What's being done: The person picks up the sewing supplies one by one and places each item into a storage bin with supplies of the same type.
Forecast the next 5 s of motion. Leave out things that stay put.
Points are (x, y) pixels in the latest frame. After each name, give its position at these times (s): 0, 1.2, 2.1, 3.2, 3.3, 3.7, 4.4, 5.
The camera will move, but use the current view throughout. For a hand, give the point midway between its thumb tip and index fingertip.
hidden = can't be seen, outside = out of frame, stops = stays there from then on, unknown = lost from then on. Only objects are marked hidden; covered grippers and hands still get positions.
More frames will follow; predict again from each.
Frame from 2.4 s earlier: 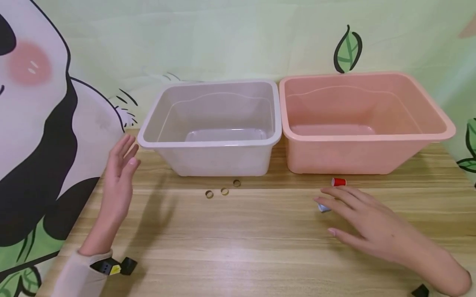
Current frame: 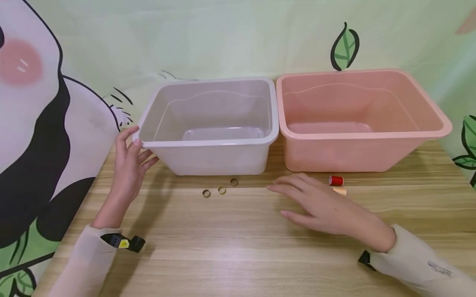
right hand: (269, 195) (249, 194) (237, 188) (226, 187) (225, 188) (224, 188) (221, 189) (236, 188)

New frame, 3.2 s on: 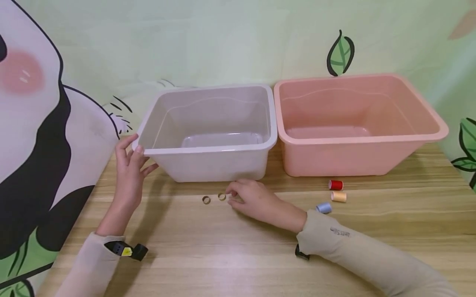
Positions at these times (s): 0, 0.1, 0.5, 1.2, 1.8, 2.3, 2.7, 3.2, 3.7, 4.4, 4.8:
right hand: (225, 193) (225, 194) (223, 193) (221, 195) (236, 194) (234, 191) (231, 195) (230, 196) (232, 198) (231, 195) (232, 190)

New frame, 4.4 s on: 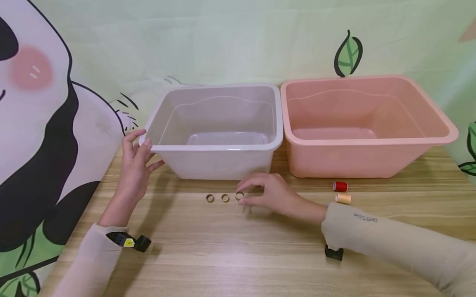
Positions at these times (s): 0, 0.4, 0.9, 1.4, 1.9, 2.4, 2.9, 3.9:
brass thimble ring: (239, 196) (241, 190) (239, 191) (242, 187) (249, 178) (254, 173) (256, 165) (259, 137)
right hand: (235, 193) (237, 189) (235, 190) (238, 187) (244, 181) (249, 174) (250, 167) (254, 139)

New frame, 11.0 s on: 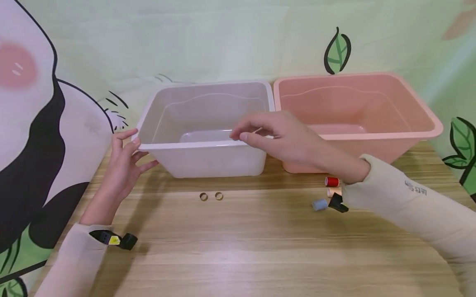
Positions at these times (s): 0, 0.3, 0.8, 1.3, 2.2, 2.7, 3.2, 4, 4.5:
right hand: (235, 137) (239, 146) (241, 154) (241, 164) (238, 182) (235, 183) (229, 186) (224, 190) (221, 191)

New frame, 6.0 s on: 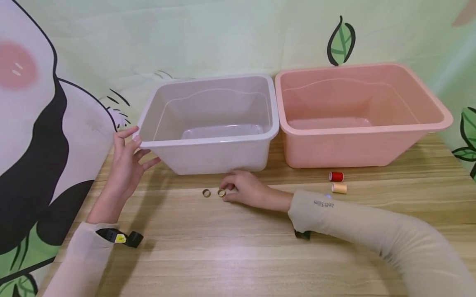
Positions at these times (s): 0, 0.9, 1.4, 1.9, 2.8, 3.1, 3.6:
gold thimble ring: (222, 193) (223, 192) (226, 184) (229, 179) stops
right hand: (220, 191) (222, 190) (224, 183) (227, 180) stops

